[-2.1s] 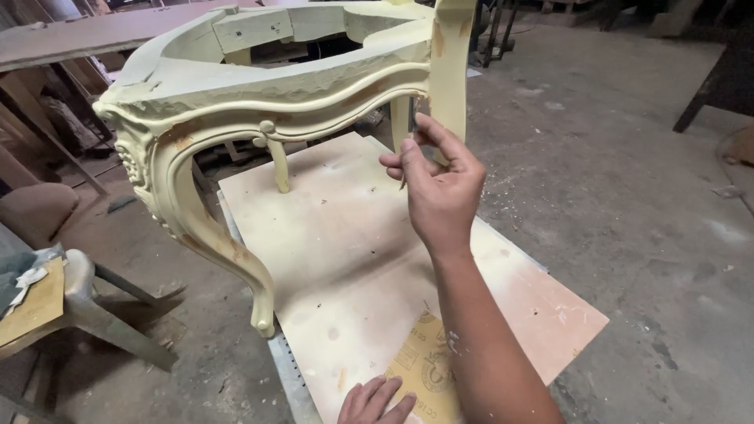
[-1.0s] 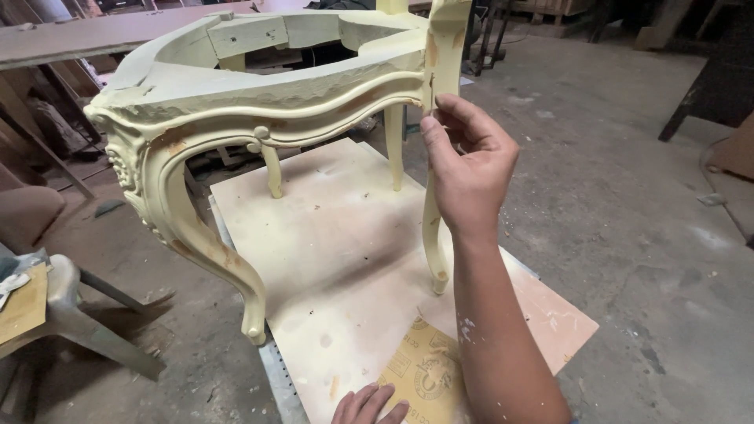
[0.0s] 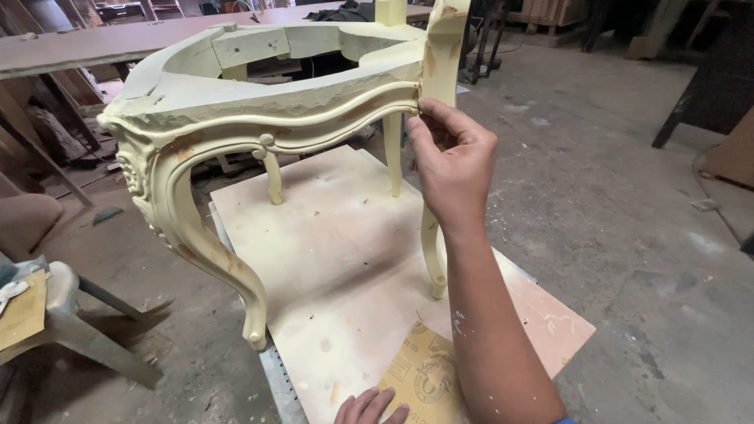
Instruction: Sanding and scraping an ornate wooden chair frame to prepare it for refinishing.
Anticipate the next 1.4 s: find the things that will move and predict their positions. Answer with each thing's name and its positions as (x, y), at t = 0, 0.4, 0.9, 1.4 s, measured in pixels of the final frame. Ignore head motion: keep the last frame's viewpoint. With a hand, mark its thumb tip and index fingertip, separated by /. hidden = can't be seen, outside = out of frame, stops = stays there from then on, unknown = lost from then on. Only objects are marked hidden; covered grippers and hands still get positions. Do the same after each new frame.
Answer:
small metal scraper blade: (419, 108) (421, 107) (453, 150) (411, 159)
right hand: (412, 119)/(416, 103) (412, 116)/(418, 98) (411, 147)/(430, 94) (371, 152)/(423, 92)

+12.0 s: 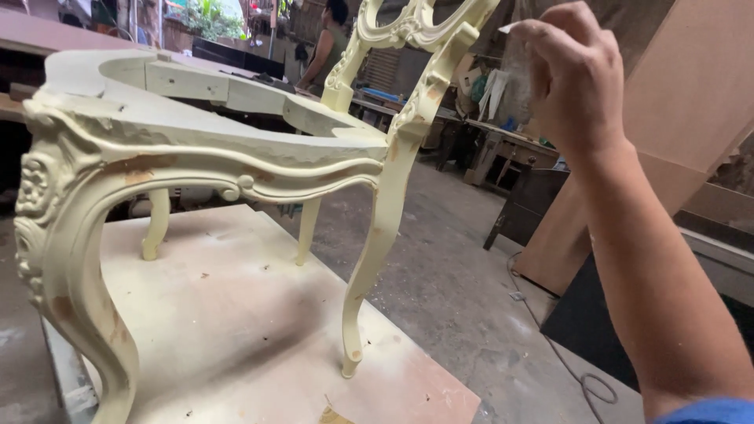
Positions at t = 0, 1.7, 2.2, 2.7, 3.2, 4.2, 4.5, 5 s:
yellow sandpaper sheet with filler: (333, 417) hidden hidden outside (332, 206) (220, 118) (274, 36) outside
small metal scraper blade: (510, 28) hidden hidden hidden (569, 60) outside outside outside
right hand: (542, 32)/(515, 30) (515, 254)/(510, 257) unknown

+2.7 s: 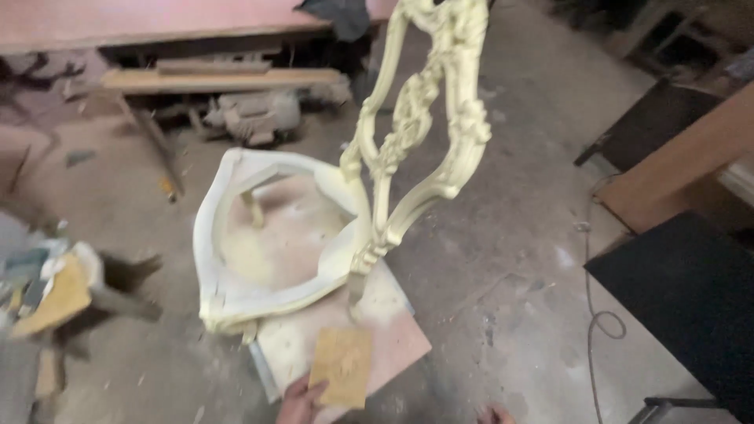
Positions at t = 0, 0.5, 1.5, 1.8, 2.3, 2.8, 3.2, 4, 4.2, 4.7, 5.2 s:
yellow sandpaper sheet with filler: (342, 366) (310, 320) (269, 279) (279, 274) (303, 296) (320, 328) (318, 318) (282, 288) (276, 290) (270, 291) (269, 291)
small metal scraper blade: hidden (377, 329) (272, 284) (270, 264) (274, 281) (301, 316) (291, 307) (426, 229) (431, 217) (432, 207) (425, 209)
left hand: (328, 381)/(333, 369) (299, 351)/(291, 327) (229, 258)/(251, 249) (243, 249)/(263, 244) (279, 283)/(276, 299) (285, 331)/(283, 349) (283, 311)/(307, 310) (281, 248)/(292, 261) (280, 252)/(294, 264) (277, 253)/(289, 269) (274, 253)/(289, 264)
right hand: (470, 403)/(478, 422) (384, 332)/(379, 329) (265, 291)/(274, 280) (269, 278)/(270, 269) (277, 296)/(273, 282) (309, 331)/(302, 316) (300, 320)/(296, 310) (428, 245)/(426, 232) (433, 232)/(429, 218) (436, 223)/(427, 205) (428, 228)/(420, 207)

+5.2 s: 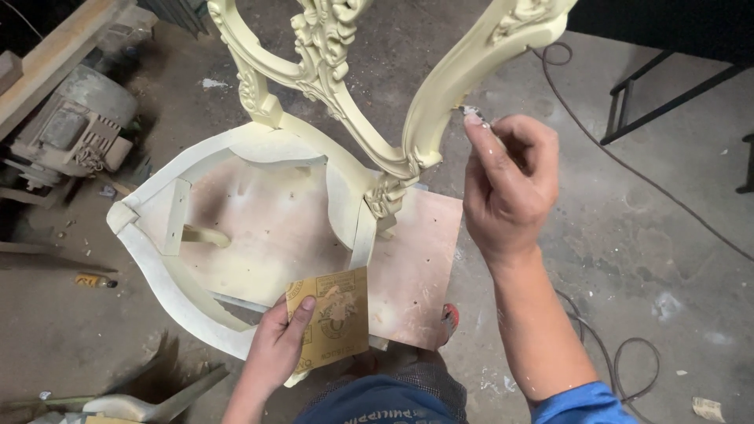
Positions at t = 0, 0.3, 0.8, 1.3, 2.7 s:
small metal scraper blade: (474, 114) (472, 111) (475, 116) (486, 104) (460, 128)
right hand: (491, 136)/(473, 119) (489, 133)/(469, 115) (488, 133)/(473, 122) (500, 123)/(485, 110) (478, 150)/(456, 130)

